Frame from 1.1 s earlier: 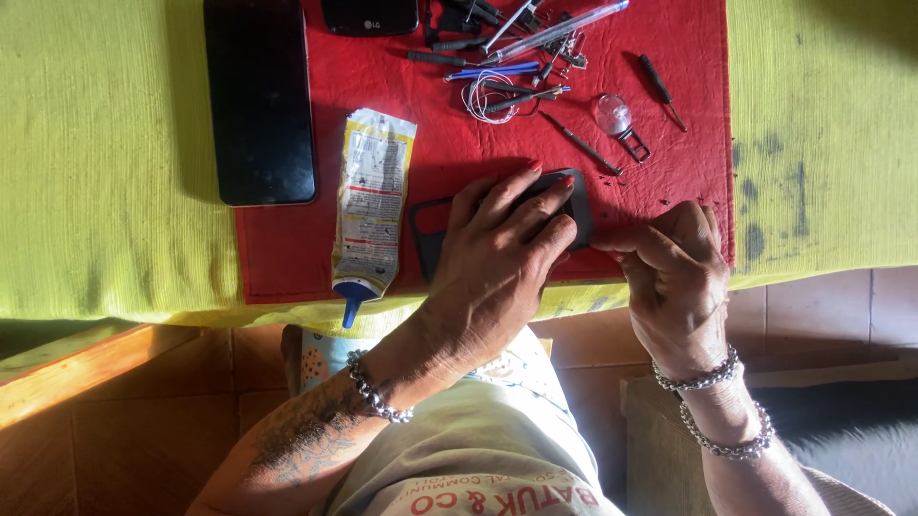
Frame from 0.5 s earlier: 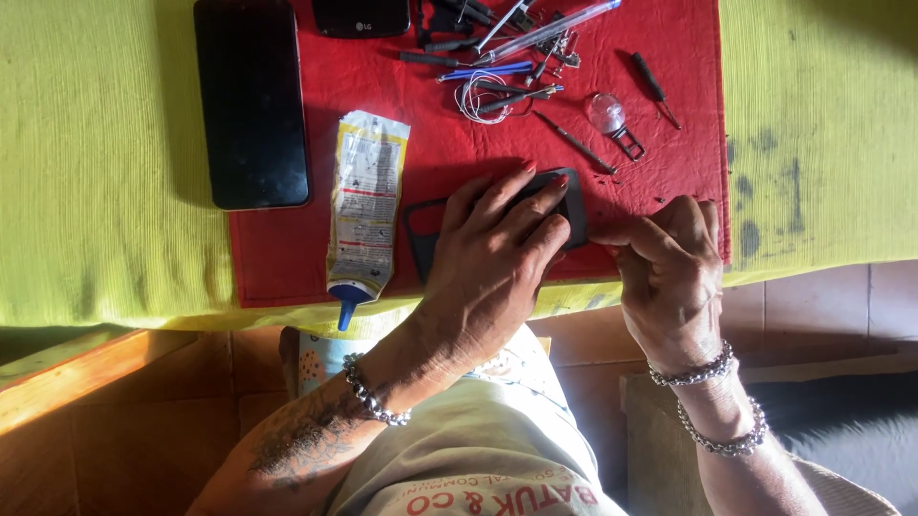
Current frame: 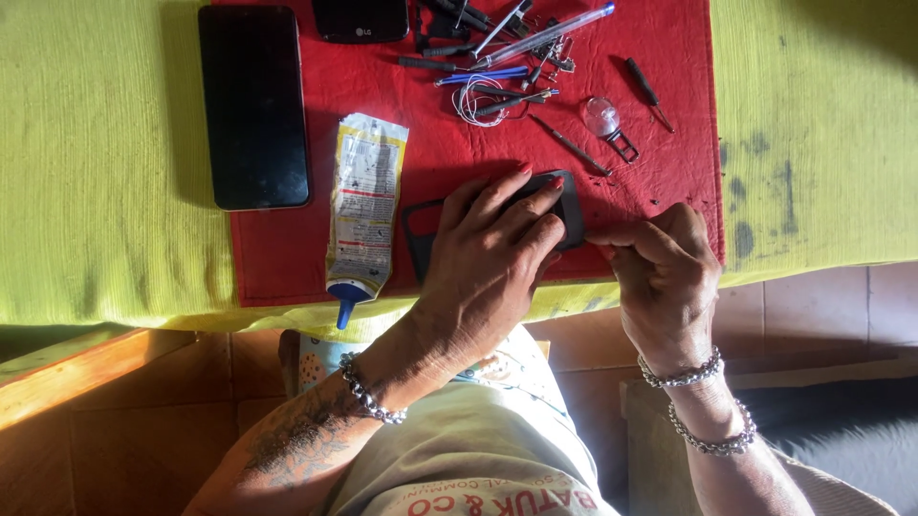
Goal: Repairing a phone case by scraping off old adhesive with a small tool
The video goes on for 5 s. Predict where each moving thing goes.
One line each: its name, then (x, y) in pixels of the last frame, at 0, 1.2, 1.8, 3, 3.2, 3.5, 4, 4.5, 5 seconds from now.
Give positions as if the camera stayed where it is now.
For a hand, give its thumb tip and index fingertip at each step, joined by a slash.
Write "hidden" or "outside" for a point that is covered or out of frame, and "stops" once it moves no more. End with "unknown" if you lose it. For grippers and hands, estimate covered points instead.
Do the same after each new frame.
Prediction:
left hand: (539, 236)/(551, 235) (545, 250)/(568, 229) stops

